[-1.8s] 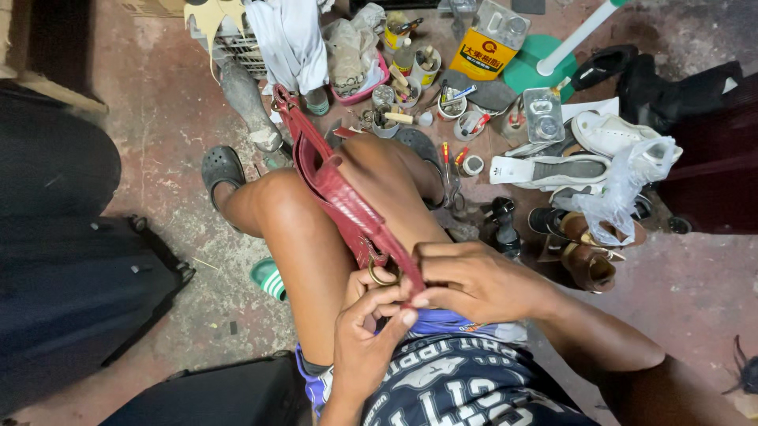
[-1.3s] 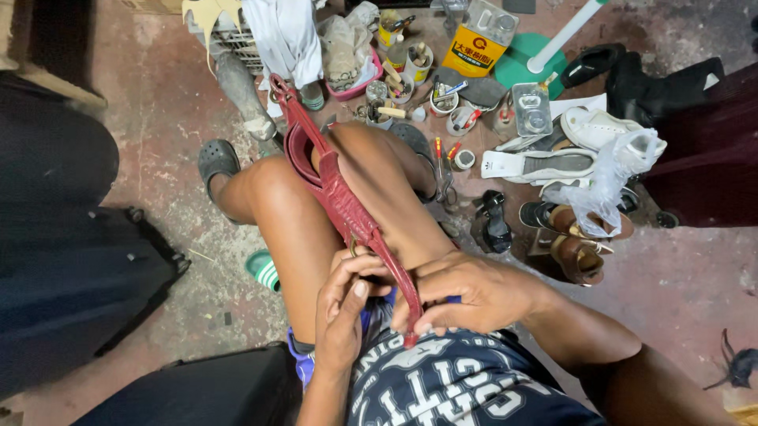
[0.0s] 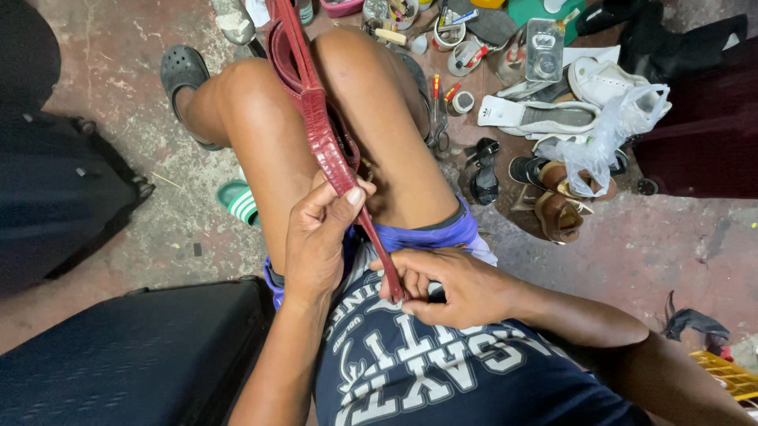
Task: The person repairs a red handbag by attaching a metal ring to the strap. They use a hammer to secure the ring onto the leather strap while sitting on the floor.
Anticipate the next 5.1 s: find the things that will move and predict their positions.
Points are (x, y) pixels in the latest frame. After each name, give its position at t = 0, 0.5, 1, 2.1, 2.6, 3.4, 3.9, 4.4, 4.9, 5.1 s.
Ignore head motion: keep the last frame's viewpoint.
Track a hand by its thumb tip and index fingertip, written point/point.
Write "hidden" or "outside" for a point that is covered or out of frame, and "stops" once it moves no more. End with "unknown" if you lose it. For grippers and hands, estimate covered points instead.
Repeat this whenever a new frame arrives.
red leather handbag: (313, 106) (300, 109) (313, 108) (288, 62) (303, 88) (242, 66) (197, 48) (161, 57) (134, 56) (139, 55)
brass metal ring: (366, 173) (352, 176) (334, 194) (311, 186) (323, 192) (284, 171) (244, 139) (201, 131) (179, 132) (179, 138)
left hand: (359, 192)/(372, 194) (346, 200)/(357, 201) (306, 201)/(345, 181) (316, 193)/(310, 171) (323, 204)/(305, 171) (276, 182)/(270, 153) (235, 150)/(232, 121) (189, 140)/(193, 117) (165, 132)/(169, 122) (160, 128)/(168, 123)
right hand: (409, 309)/(378, 271) (398, 302)/(379, 296) (408, 333)/(384, 329) (395, 312)/(383, 309) (406, 295)/(386, 298) (336, 182)/(326, 173) (287, 132)/(278, 123) (245, 123)/(228, 121) (189, 122)/(177, 111) (182, 129)/(177, 120)

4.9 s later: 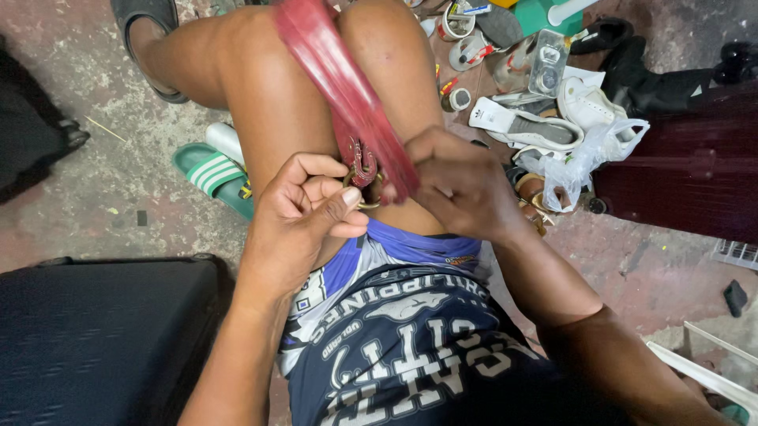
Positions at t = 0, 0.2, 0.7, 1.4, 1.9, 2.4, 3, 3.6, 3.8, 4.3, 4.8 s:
red leather handbag: (341, 95) (352, 96) (448, 89) (522, 40) (504, 46) (501, 34) (444, 13) outside (442, 1) (433, 18) (431, 31)
brass metal ring: (362, 192) (366, 201) (449, 213) (507, 171) (490, 176) (487, 151) (444, 143) (448, 113) (448, 131) (440, 145) (445, 142)
left hand: (348, 192)/(345, 175) (345, 187)/(352, 180) (428, 204)/(440, 190) (487, 166)/(494, 155) (472, 171)/(477, 158) (466, 153)/(469, 142) (423, 134)/(430, 121) (416, 116)/(420, 105) (424, 128)/(432, 119) (418, 142)/(425, 130) (416, 149)/(421, 143)
right hand: (409, 196)/(403, 184) (396, 203)/(397, 193) (501, 218)/(477, 191) (568, 155)/(576, 149) (551, 170)/(557, 166) (545, 163)/(550, 152) (486, 136)/(491, 124) (474, 123)/(490, 111) (486, 122)/(505, 111) (482, 142)/(486, 117) (474, 156)/(482, 136)

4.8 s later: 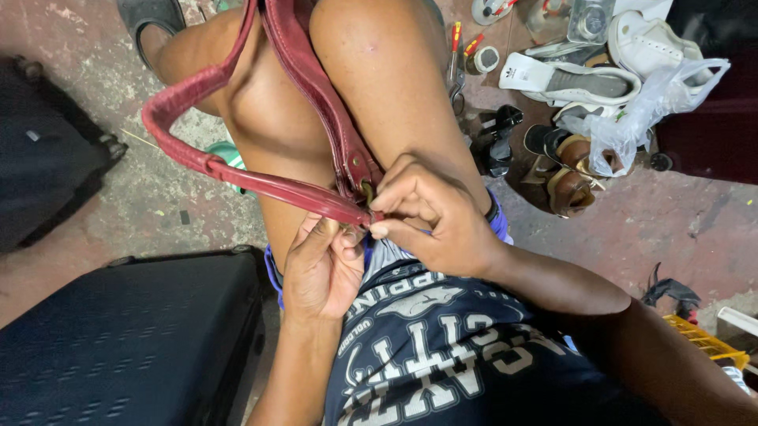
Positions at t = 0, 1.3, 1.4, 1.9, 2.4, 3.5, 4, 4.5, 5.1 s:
red leather handbag: (310, 83) (287, 49) (287, 43) (285, 26) (268, 51) (293, 65) (261, 61) (198, 102) (159, 109)
brass metal ring: (365, 199) (315, 175) (314, 167) (278, 146) (253, 165) (260, 162) (218, 152) (144, 185) (106, 211)
left hand: (327, 214)/(335, 204) (322, 204)/(318, 198) (321, 202)/(318, 194) (280, 184)/(277, 171) (245, 193)/(246, 184) (245, 165)/(244, 157) (215, 165)/(209, 148) (161, 195)/(159, 170) (155, 210)/(162, 192)
right hand: (377, 232)/(379, 211) (340, 182)/(319, 174) (338, 173)/(320, 165) (323, 161)/(295, 149) (291, 174)/(264, 167) (269, 159)/(265, 140) (234, 154)/(230, 140) (171, 214)/(156, 203) (119, 205)/(111, 190)

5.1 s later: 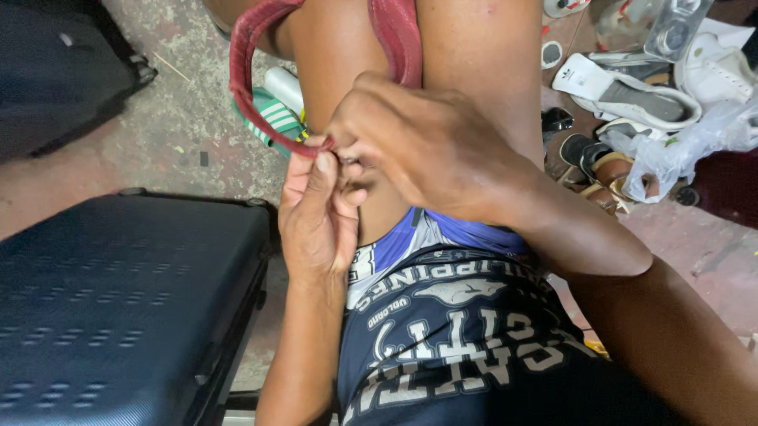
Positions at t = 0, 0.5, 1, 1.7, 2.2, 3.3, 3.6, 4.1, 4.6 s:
red leather handbag: (396, 47) (379, 46) (399, 52) (454, 22) (464, 34) (523, 39) (525, 27) (543, 33) outside
brass metal ring: (338, 154) (340, 177) (372, 168) (423, 140) (434, 158) (498, 164) (510, 150) (522, 161) (556, 142)
left hand: (321, 159)/(328, 142) (301, 171)/(322, 150) (345, 167)/(349, 158) (372, 137)/(382, 131) (401, 157)/(403, 142) (445, 149)/(454, 142) (454, 164)/(445, 159) (491, 171)/(479, 162) (495, 168)/(479, 147)
right hand: (349, 149)/(354, 132) (352, 164)/(349, 152) (381, 152)/(377, 136) (434, 136)/(445, 128) (450, 132)/(455, 125) (511, 160)/(515, 154) (508, 155)/(517, 130) (529, 170)/(546, 155) (564, 150)/(573, 130)

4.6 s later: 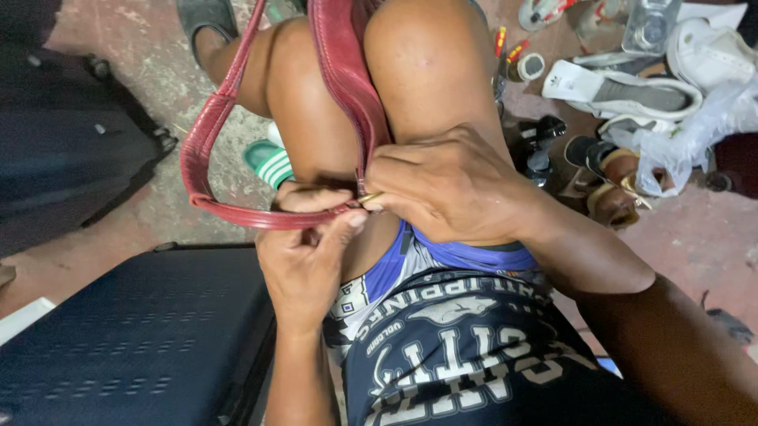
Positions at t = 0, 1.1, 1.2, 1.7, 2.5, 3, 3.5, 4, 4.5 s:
red leather handbag: (351, 80) (338, 42) (340, 44) outside outside outside (338, 20) (350, 10) outside
brass metal ring: (368, 199) (355, 178) (364, 194) (340, 154) (351, 128) (356, 148) (384, 172) (388, 169) (379, 139)
left hand: (359, 216)/(341, 201) (341, 186)/(339, 181) (337, 198)/(353, 193) (343, 177)/(340, 169) (330, 156)/(339, 144) (352, 166)/(337, 150) (343, 172)/(342, 158) (382, 173)/(356, 168) (354, 166)/(342, 152)
right hand: (378, 204)/(380, 188) (352, 185)/(368, 175) (366, 199)/(379, 185) (350, 156)/(354, 148) (343, 126)/(345, 120) (358, 139)/(356, 126) (393, 184)/(391, 171) (400, 160)/(408, 157) (390, 133)/(400, 130)

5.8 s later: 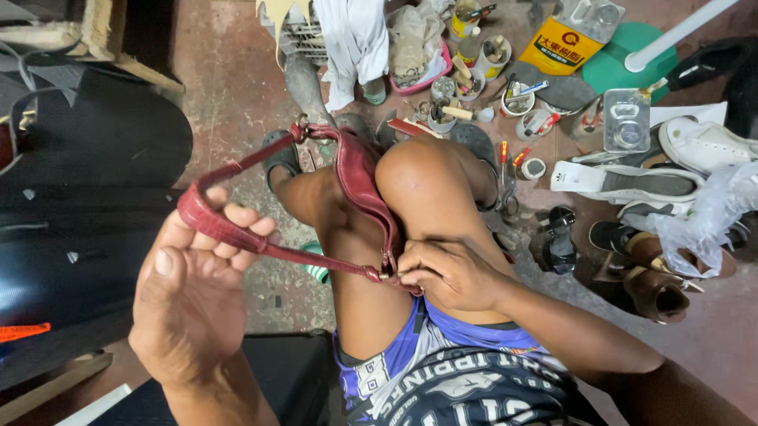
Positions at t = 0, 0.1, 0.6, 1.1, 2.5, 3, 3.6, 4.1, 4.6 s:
red leather handbag: (358, 183) (373, 186) (388, 265) (392, 323) (279, 199) (288, 168) (312, 182) (340, 231) outside
brass metal ring: (390, 271) (401, 268) (398, 315) (399, 346) (301, 262) (312, 232) (346, 255) (375, 299) outside
left hand: (157, 254)/(217, 200) (180, 246)/(228, 194) (258, 266)/(312, 234) (239, 398)/(303, 336) (297, 285)/(281, 253) (324, 252)/(296, 235) (371, 263)/(332, 234) (395, 307)/(369, 288) outside
right hand: (409, 275)/(407, 273) (418, 265)/(414, 261) (418, 322)/(422, 312) (420, 355)/(423, 347) (316, 256)/(318, 257) (326, 227)/(327, 228) (367, 251)/(365, 248) (407, 284)/(372, 273) (355, 421)/(320, 403)

